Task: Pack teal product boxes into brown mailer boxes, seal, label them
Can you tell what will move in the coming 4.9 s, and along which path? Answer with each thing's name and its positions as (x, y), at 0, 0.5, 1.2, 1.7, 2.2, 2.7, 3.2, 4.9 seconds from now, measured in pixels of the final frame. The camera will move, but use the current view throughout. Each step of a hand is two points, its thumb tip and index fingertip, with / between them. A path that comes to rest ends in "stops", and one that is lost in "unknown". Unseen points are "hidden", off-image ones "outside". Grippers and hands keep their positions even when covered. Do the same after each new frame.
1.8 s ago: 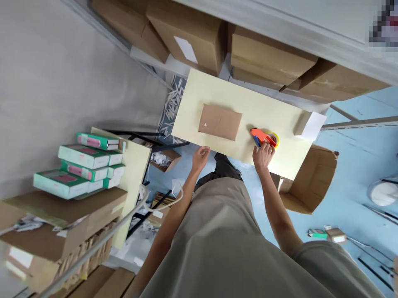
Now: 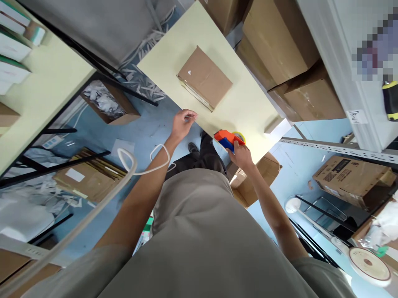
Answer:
brown mailer box: (205, 79) (205, 79) (207, 67) (212, 75) (212, 76) (217, 88) (216, 90) (201, 85)
orange and blue tape dispenser: (229, 140) (229, 123) (218, 123) (230, 138) (237, 111) (215, 116) (226, 134) (241, 116)
left hand: (195, 116)/(196, 116) (198, 99)/(199, 100) (214, 89)/(196, 69) (211, 94)/(200, 69) (204, 95)/(201, 70) (223, 94)/(215, 69) (224, 103)/(224, 73) (210, 117)/(218, 107)
right hand: (226, 147)/(232, 142) (225, 130)/(231, 125) (211, 130)/(215, 126) (222, 144)/(226, 140) (232, 117)/(234, 114) (210, 124)/(208, 120) (222, 143)/(221, 136) (229, 117)/(232, 118)

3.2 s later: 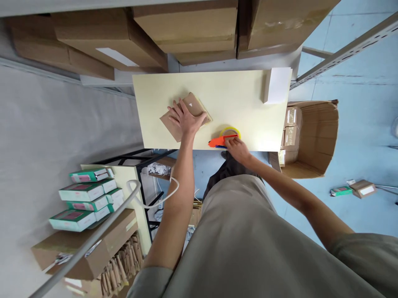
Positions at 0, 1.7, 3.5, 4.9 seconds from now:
brown mailer box: (185, 117) (172, 128) (172, 125) (205, 128)
orange and blue tape dispenser: (225, 139) (222, 115) outside outside
left hand: (203, 115)/(181, 95) (200, 139)/(199, 126) (187, 135)/(189, 126) (193, 132)/(194, 134)
right hand: (229, 146)/(226, 140) (215, 123)/(220, 120) unknown

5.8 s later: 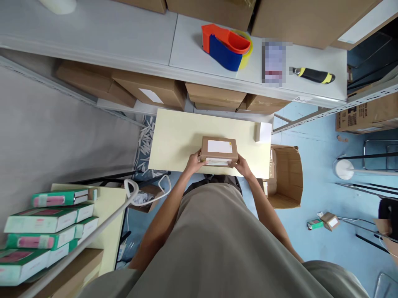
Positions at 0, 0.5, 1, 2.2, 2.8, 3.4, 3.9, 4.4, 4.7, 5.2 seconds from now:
brown mailer box: (219, 151) (216, 154) hidden (213, 146) stops
white adhesive label: hidden hidden hidden hidden hidden (268, 124) (267, 125) (297, 120) (281, 131) (224, 140)
left hand: (210, 160)/(206, 151) (202, 155)/(202, 148) unknown
right hand: (228, 161)/(228, 156) (230, 155)/(231, 149) (237, 143)/(238, 139) (265, 125)/(264, 120) (264, 138)/(259, 138) (277, 111)/(275, 116) (278, 113)/(275, 116) (307, 119)/(302, 124) (281, 132)/(276, 134) (226, 154)/(224, 152)

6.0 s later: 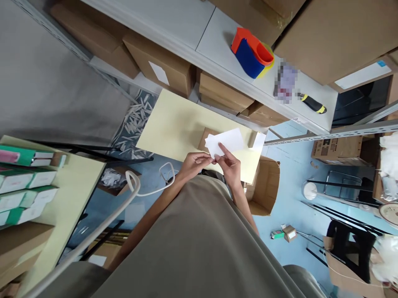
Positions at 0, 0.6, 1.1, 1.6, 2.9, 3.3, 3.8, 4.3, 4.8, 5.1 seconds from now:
white adhesive label: (225, 143) (215, 147) (220, 140) (217, 146) (209, 152) (210, 152) (204, 151) (208, 154) (210, 156) (215, 158)
left hand: (216, 160)/(213, 161) (200, 149)/(202, 151) (220, 167)/(217, 164) (220, 169)/(216, 167) (213, 164)/(214, 166) (212, 162)/(213, 165) (212, 161)/(210, 164) (213, 163)/(213, 165) (219, 167)/(218, 169) (220, 168)/(218, 170)
right hand: (215, 156)/(217, 142) (214, 171)/(210, 158) (214, 166)/(213, 149) (215, 167)/(211, 152) (217, 164)/(216, 163) (214, 165)/(214, 163) (212, 163)/(209, 160) (212, 166)/(212, 162) (221, 165)/(217, 166) (220, 168)/(218, 168)

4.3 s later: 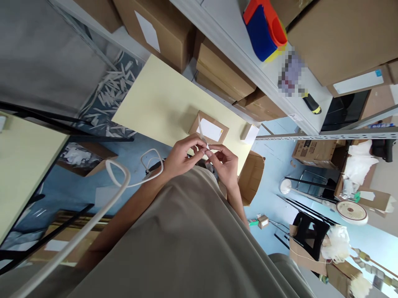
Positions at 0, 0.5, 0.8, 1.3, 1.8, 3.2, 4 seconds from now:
white adhesive label: (203, 137) (205, 141) (209, 144) (212, 148) (214, 143) (102, 118) (162, 133)
left hand: (208, 149)/(206, 151) (214, 153)/(212, 156) (214, 155)/(212, 158) (215, 158)/(213, 159) (215, 159)/(212, 157) (134, 132)/(135, 134) (162, 130)/(141, 123)
right hand: (206, 151)/(206, 148) (216, 151)/(210, 153) (215, 155)/(211, 155) (217, 157)/(213, 157) (218, 155)/(214, 158) (123, 45)/(126, 58) (197, 128)/(198, 124)

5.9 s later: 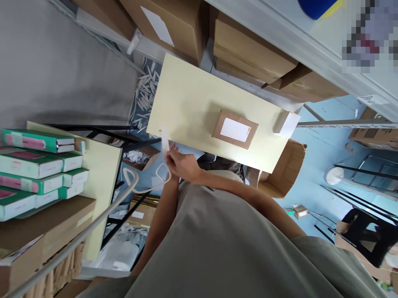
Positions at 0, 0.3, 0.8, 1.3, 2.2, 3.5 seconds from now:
white adhesive label: (165, 141) (190, 137) (238, 139) (235, 133) (234, 129) (233, 130)
left hand: (170, 143)/(173, 142) (171, 124)/(182, 126) (236, 127)/(230, 122) (229, 131)/(225, 124) (226, 129)/(226, 123) (223, 129)/(225, 123)
right hand: (163, 159)/(166, 158) (206, 143)/(207, 146) (248, 153)/(246, 154) (247, 133)/(250, 135) (246, 131)/(250, 126) (216, 143)/(227, 129)

